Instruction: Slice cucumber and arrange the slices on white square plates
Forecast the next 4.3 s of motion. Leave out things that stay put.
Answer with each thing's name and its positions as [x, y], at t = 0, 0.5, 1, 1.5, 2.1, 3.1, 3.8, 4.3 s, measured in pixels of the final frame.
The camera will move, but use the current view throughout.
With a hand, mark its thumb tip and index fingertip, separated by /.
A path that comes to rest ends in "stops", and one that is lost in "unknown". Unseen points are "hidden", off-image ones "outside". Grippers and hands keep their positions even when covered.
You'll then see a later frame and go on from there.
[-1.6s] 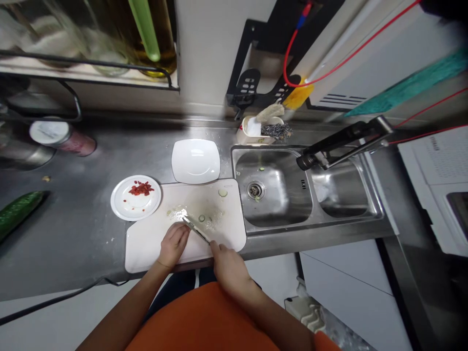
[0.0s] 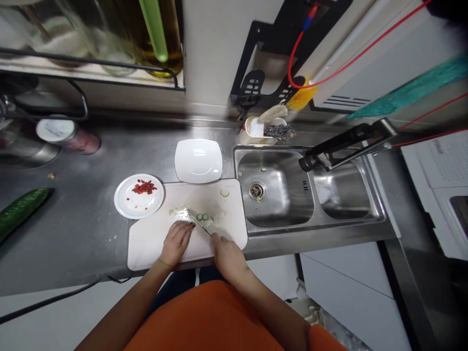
kitchen knife with black handle: [205, 230] [205, 236] [203, 234] [196, 224] [202, 234] [204, 235] [203, 233] [196, 225]
right hand: [222, 248]/[214, 241] [224, 254]/[215, 249] [221, 251]/[213, 248] [211, 241]/[204, 236] [221, 252]/[213, 245] [222, 252]/[214, 248] [220, 250]/[212, 247] [212, 242]/[204, 237]

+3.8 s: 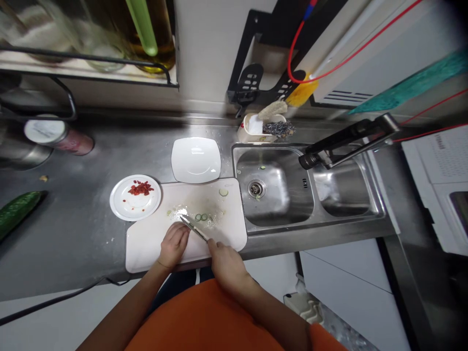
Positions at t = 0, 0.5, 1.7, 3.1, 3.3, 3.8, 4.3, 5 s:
kitchen knife with black handle: [201, 234] [194, 226] [203, 238] [208, 231] [209, 230] [219, 225] [220, 236] [225, 241]
left hand: [187, 231]/[191, 229] [188, 231]/[192, 230] [187, 232]/[191, 230] [156, 237]/[158, 231] [145, 237]/[146, 229] [213, 225]/[207, 223] [209, 215]/[202, 214] [204, 210]/[198, 205]
right hand: [219, 251]/[211, 248] [210, 243]/[203, 237] [220, 254]/[212, 250] [217, 242]/[213, 231] [219, 241]/[216, 229] [220, 241]/[218, 235] [223, 247]/[223, 245] [230, 255]/[230, 254]

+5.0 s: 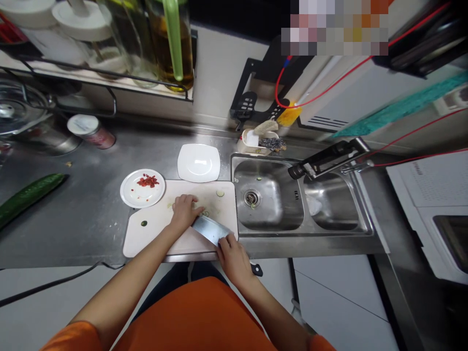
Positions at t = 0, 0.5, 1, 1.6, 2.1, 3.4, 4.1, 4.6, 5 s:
kitchen knife with black handle: [217, 234] [220, 240] [205, 241] [202, 235] [196, 232] [204, 241] [208, 244] [212, 246] [214, 246]
thin cucumber slice: hidden hidden [183, 215] [183, 210] [184, 212] [183, 211] [165, 208] stops
left hand: [201, 206]/[196, 201] [202, 217]/[200, 216] [180, 214]/[180, 216] [178, 212]/[179, 208] [178, 213]/[181, 209] [179, 212]/[181, 211] [188, 216]/[192, 211] [194, 217]/[200, 212] [195, 218]/[199, 218]
right hand: [221, 247]/[221, 247] [224, 254]/[223, 255] [215, 251]/[209, 246] [211, 246]/[206, 243] [208, 246]/[201, 240] [218, 258]/[210, 255] [225, 264]/[215, 257] [229, 266]/[219, 257] [229, 264]/[220, 258]

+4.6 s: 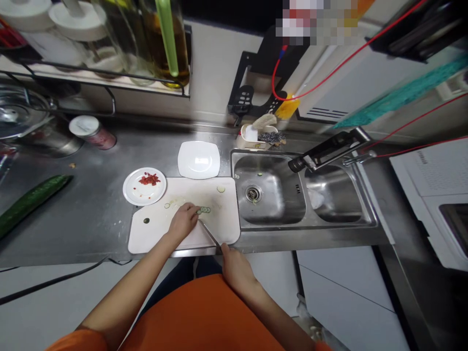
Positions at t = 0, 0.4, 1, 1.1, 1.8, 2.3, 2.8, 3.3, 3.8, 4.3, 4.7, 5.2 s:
kitchen knife with black handle: [215, 241] [216, 241] [209, 235] [209, 234] [203, 229] [200, 229] [199, 228] [206, 235] [208, 235] [213, 238] [214, 238] [203, 229]
thin cucumber slice: [200, 210] [201, 209] [188, 209] [189, 207] [188, 209] [187, 210] [187, 210] [186, 210] [168, 204] [167, 204] [167, 204] hidden
thin cucumber slice: hidden hidden hidden hidden hidden hidden hidden hidden hidden [198, 210] [196, 209] [187, 208]
left hand: [196, 213]/[202, 208] [197, 214]/[201, 213] [185, 210]/[188, 213] [185, 208]/[190, 209] [183, 211]/[186, 208] [183, 212]/[185, 209] [183, 212]/[185, 209] [183, 211]/[186, 212] [165, 206]/[166, 204] [195, 211]/[197, 211] [191, 212]/[192, 213] [182, 210]/[184, 207]
right hand: [232, 259]/[222, 251] [232, 258]/[223, 252] [222, 248]/[217, 247] [221, 246]/[216, 244] [216, 241]/[210, 237] [215, 242]/[208, 239] [212, 242]/[205, 238] [224, 254]/[215, 250] [225, 252]/[216, 248] [231, 255]/[221, 251] [231, 255]/[222, 251] [217, 242]/[210, 239]

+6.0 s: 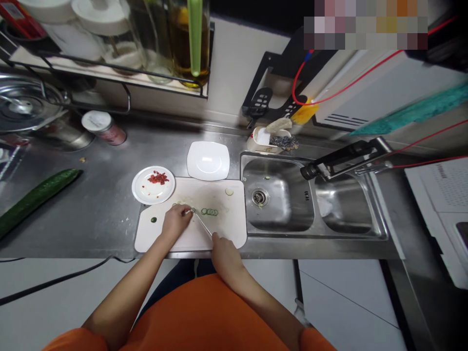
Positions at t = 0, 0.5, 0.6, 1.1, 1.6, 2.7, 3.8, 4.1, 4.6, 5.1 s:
kitchen knife with black handle: [207, 230] [208, 233] [211, 237] [215, 238] [214, 240] [211, 233] [213, 238] [215, 239] [215, 239] [217, 243]
thin cucumber slice: [195, 211] [194, 211] [193, 211] [177, 205] [175, 206] [175, 206] [175, 206] hidden hidden hidden
thin cucumber slice: hidden hidden hidden hidden [203, 211] [197, 212] [196, 211] [186, 209] [181, 207] [175, 206]
left hand: [190, 212]/[191, 210] [190, 211]/[192, 212] [190, 211]/[192, 213] [173, 207]/[173, 208] [201, 211]/[204, 207] [193, 213]/[195, 211] [193, 213]/[195, 213] [184, 210]/[184, 213] [191, 210]/[191, 205] [201, 213]/[204, 212]
right hand: [221, 244]/[214, 242] [224, 249]/[215, 244] [227, 254]/[218, 248] [231, 257]/[222, 254] [233, 259]/[223, 254] [224, 249]/[217, 245] [228, 256]/[218, 250] [231, 260]/[221, 253] [232, 260]/[222, 255] [234, 264]/[224, 257]

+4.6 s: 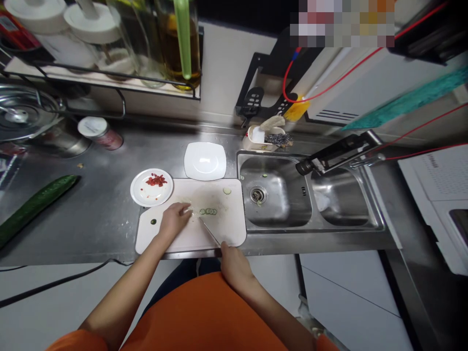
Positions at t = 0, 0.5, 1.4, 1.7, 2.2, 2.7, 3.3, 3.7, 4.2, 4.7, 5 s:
kitchen knife with black handle: [214, 238] [216, 242] [210, 232] [207, 230] [205, 228] [213, 237] [214, 237] [217, 242] [216, 242] [213, 235] [210, 232]
thin cucumber slice: [202, 212] [203, 212] [196, 212] [196, 211] [195, 211] [192, 210] [177, 207] stops
thin cucumber slice: hidden hidden [208, 211] [208, 211] [208, 211] [208, 211] [208, 211] [210, 210] [206, 211] [196, 212] [196, 211]
left hand: [189, 210]/[189, 205] [200, 213]/[203, 211] [190, 212]/[192, 209] [190, 212]/[191, 209] [190, 212]/[192, 209] [188, 211]/[190, 213] [176, 208]/[176, 206] [208, 211]/[212, 209] [202, 211]/[203, 212] [194, 214]/[195, 211] [194, 213]/[195, 210]
right hand: [232, 257]/[222, 252] [234, 260]/[224, 254] [224, 247]/[217, 242] [221, 243]/[214, 240] [219, 243]/[212, 240] [229, 252]/[220, 249] [232, 255]/[222, 251] [234, 259]/[224, 255] [233, 259]/[224, 254] [229, 252]/[220, 246] [224, 245]/[217, 241]

